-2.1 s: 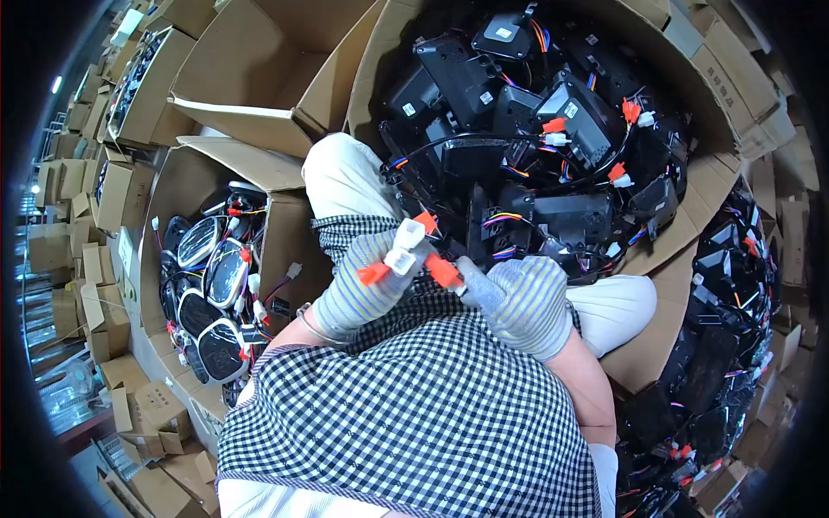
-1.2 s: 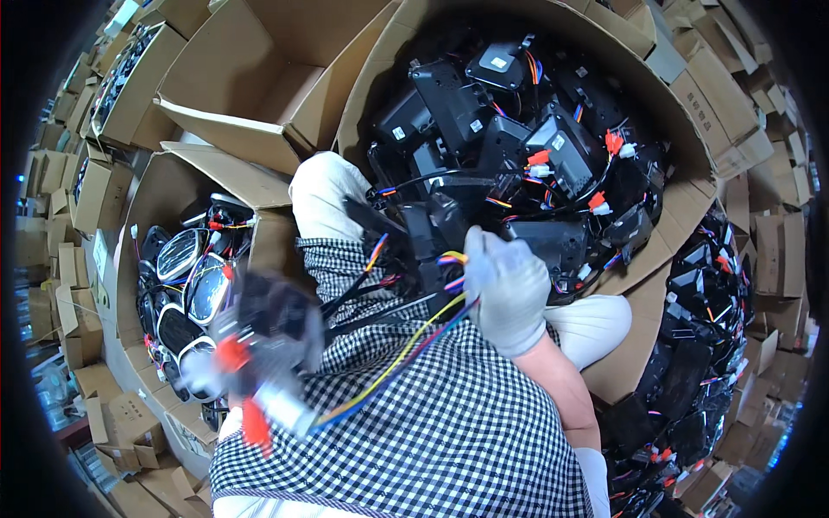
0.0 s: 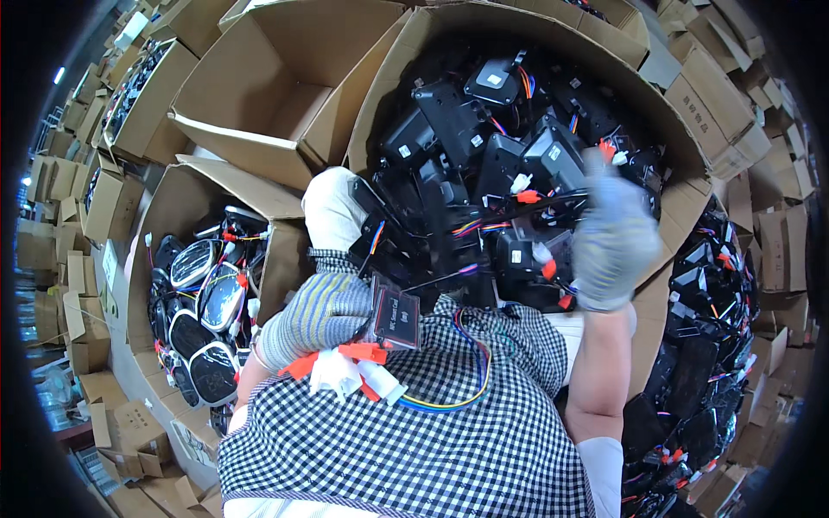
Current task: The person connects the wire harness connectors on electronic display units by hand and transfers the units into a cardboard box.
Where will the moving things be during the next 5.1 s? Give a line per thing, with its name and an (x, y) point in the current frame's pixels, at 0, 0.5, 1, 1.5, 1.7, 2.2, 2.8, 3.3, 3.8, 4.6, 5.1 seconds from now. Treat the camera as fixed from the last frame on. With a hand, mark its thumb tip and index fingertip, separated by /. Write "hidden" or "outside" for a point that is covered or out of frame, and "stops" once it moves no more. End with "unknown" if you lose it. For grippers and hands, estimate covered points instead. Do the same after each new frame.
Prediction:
bunch of black display units with red and white connectors: (412, 265) (438, 255) (462, 255) (451, 250) (444, 235) (440, 240) (413, 254) (382, 263) (383, 252) (260, 47) hidden
multicolored test cable with white plug: (466, 395) (496, 375) (515, 346) (531, 330) (516, 319) (529, 292) (475, 313) (410, 338) (413, 336) (474, 292) (494, 258)
left hand: (361, 331)/(372, 312) (427, 309)/(424, 291) (452, 325)/(449, 292) (468, 183)/(473, 191) (503, 215)/(502, 206) (447, 241)/(452, 214) (417, 305)/(431, 295) (366, 350)/(370, 341) (365, 360)/(370, 344) (235, 31)/(241, 30) (287, 147)/(284, 141)
right hand: (609, 197)/(594, 159) (561, 218)/(563, 203) (584, 298)/(599, 270) (555, 334)/(534, 315) (542, 314)/(523, 293) (553, 246)/(537, 252) (480, 313)/(491, 338) (411, 323)/(409, 338) (417, 335)/(408, 342) (512, 293)/(478, 307) (483, 315)/(455, 307)

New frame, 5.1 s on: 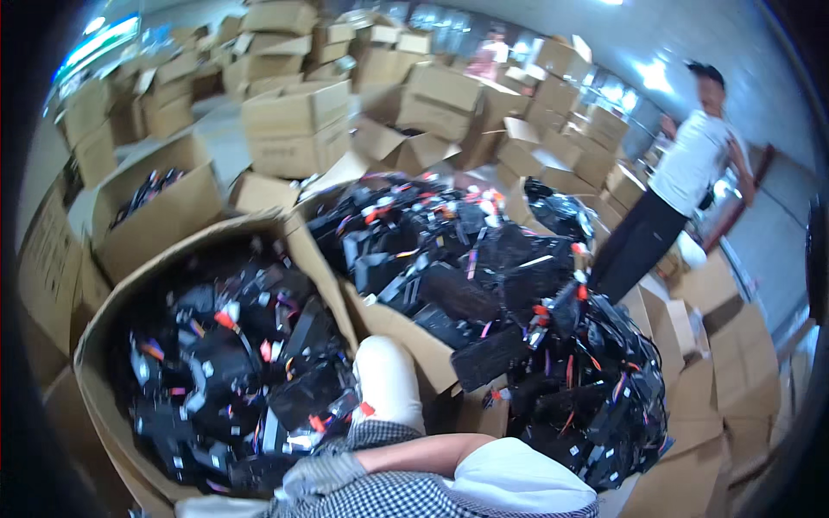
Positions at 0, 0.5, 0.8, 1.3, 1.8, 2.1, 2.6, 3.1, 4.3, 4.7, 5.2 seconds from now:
multicolored test cable with white plug: (271, 455) (259, 426) (292, 448) (300, 434) (282, 487) (271, 485) (250, 481) (282, 486) (281, 498) (309, 452) (226, 456)
bunch of black display units with red and white connectors: hidden hidden hidden (253, 415) (232, 448) (246, 480) (219, 497) (231, 498) (244, 497) (246, 498) (234, 499)
right hand: (304, 491)/(302, 497) (267, 436)/(268, 438) (246, 391)/(249, 389) (273, 396)/(262, 388) (269, 470)/(268, 471) (295, 517)/outside (251, 473)/(252, 467) (274, 476)/(279, 476) (287, 490)/(311, 502) (277, 407)/(283, 415) (215, 445)/(220, 453)

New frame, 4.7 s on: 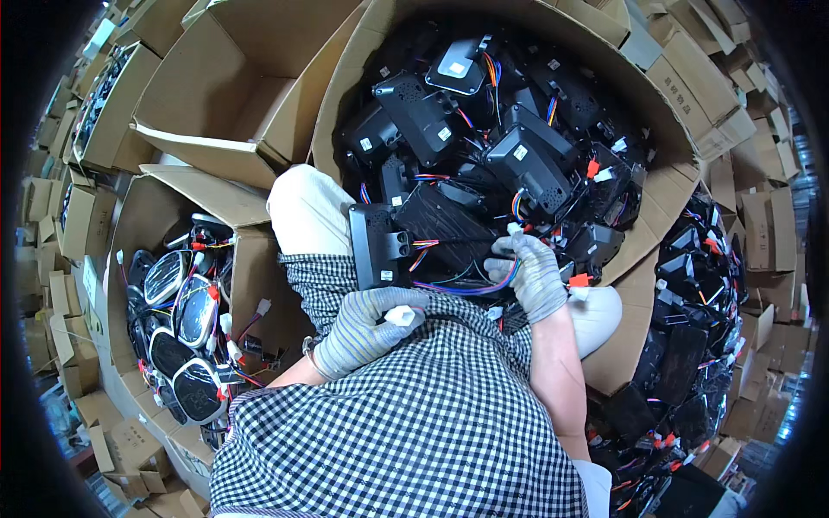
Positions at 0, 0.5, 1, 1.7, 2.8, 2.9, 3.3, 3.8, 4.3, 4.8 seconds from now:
multicolored test cable with white plug: (482, 285) (486, 227) (449, 220) (397, 259) (393, 289) (392, 292) (406, 285) (467, 218) (436, 256) (459, 247)
bunch of black display units with red and white connectors: (386, 249) (398, 250) (363, 244) (366, 254) (355, 285) (352, 288) (370, 278) (390, 260) (386, 248) (394, 221)
left hand: (418, 322)/(419, 306) (343, 297)/(381, 284) (318, 263)/(331, 225) (374, 270)/(374, 254) (339, 399)/(342, 370) (339, 395)/(339, 371) (340, 368)/(345, 354) (292, 315)/(327, 324) (355, 270)/(366, 268) (391, 229)/(399, 190)
right hand: (519, 232)/(505, 239) (507, 211)/(471, 212) (380, 271)/(376, 264) (410, 251)/(406, 288) (348, 368)/(355, 370) (348, 368)/(353, 369) (374, 347)/(375, 349) (538, 210)/(538, 209) (464, 230)/(460, 223) (403, 283)/(401, 278)

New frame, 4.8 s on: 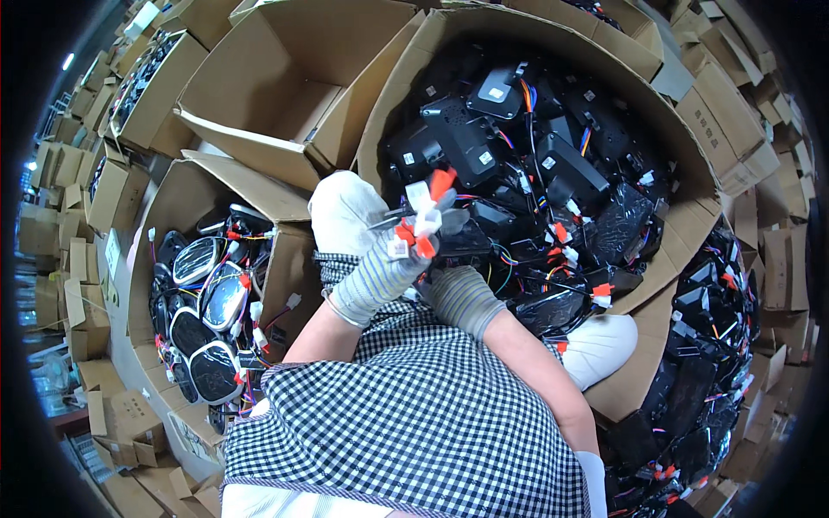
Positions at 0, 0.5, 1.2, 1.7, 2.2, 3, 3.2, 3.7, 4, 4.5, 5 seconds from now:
multicolored test cable with white plug: (490, 265) (474, 308) (486, 293) (486, 295) (487, 292) (507, 306) (521, 274) (506, 306) (499, 310) (486, 318) (459, 295)
bunch of black display units with red and white connectors: (434, 233) (418, 241) (436, 261) (439, 260) (444, 259) (457, 219) (462, 230) (454, 234) (458, 238) (448, 235) (407, 243)
left hand: (432, 239)/(441, 204) (420, 260)/(428, 217) (437, 355)/(423, 338) (428, 350)/(419, 336) (431, 349)/(422, 336) (445, 301)/(454, 264) (461, 310)/(490, 271) (447, 275)/(451, 250) (451, 298)/(451, 265) (437, 322)/(440, 289) (423, 323)/(412, 299)
right hand: (434, 294)/(431, 289) (505, 276)/(478, 276) (482, 352)/(481, 345) (464, 344)/(462, 342) (466, 342)/(462, 343) (530, 281)/(536, 271) (485, 327)/(485, 310) (524, 280)/(500, 290) (498, 296)/(491, 307) (489, 211)/(495, 190) (443, 308)/(434, 286)

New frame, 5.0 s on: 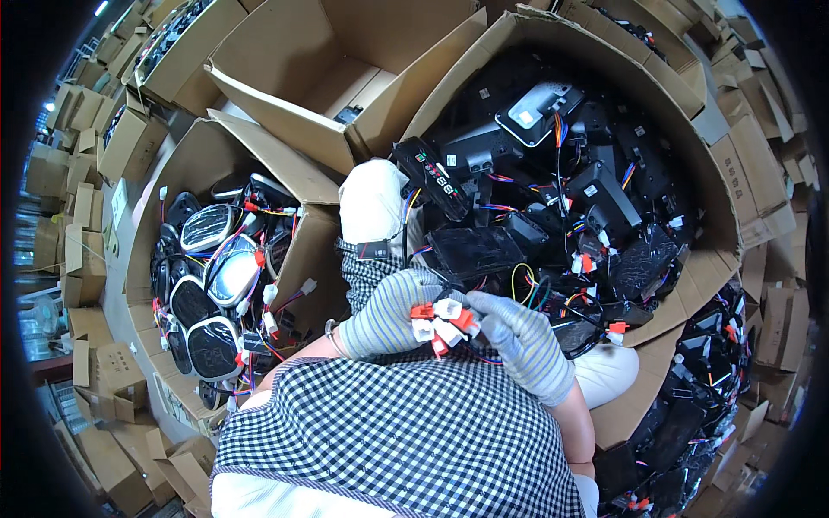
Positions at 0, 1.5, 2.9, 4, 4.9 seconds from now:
multicolored test cable with white plug: (499, 311) hidden (536, 329) (515, 343) (526, 321)
bunch of black display units with red and white connectors: (447, 246) (499, 210) (493, 206) (445, 209) (463, 230)
left hand: (451, 331)/(442, 303) (498, 268)/(501, 262) (533, 272)/(532, 252) (480, 340)/(488, 320) (448, 279)/(448, 278)
right hand: (483, 324)/(471, 296) (505, 305)/(520, 275) (577, 318)/(566, 268) (483, 221)/(470, 188) (487, 347)/(471, 347)

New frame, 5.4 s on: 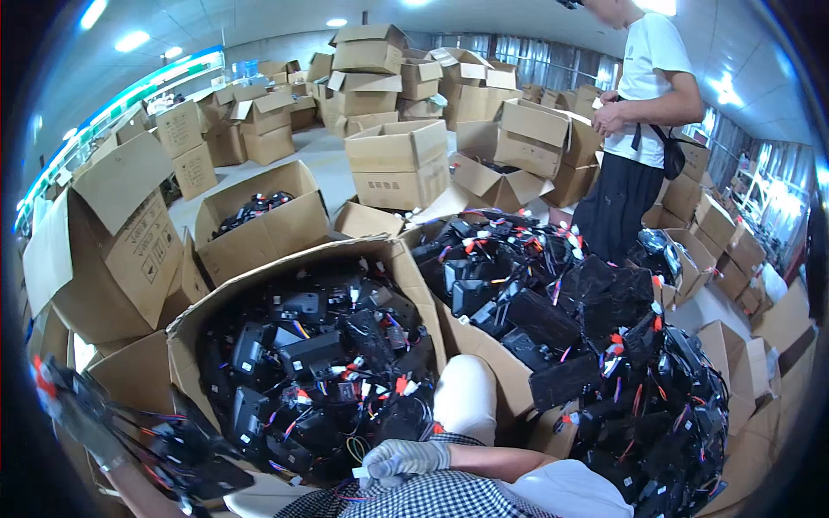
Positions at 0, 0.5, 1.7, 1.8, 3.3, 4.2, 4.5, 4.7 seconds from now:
multicolored test cable with white plug: (358, 469) (347, 473) (360, 480) (360, 482) (443, 442) (401, 448) (360, 437) (353, 440)
bunch of black display units with red and white connectors: (162, 447) (141, 448) hidden hidden hidden hidden hidden hidden
black display unit with wire harness: hidden hidden hidden hidden (277, 405) (154, 362) (267, 450) (281, 455)
right hand: (373, 474)/(367, 488) (361, 470)/(353, 481) (371, 458)/(369, 468) (370, 459)/(368, 469) (546, 370)/(537, 383) (422, 389)/(424, 398) (359, 392)/(359, 407) (342, 409)/(348, 424)

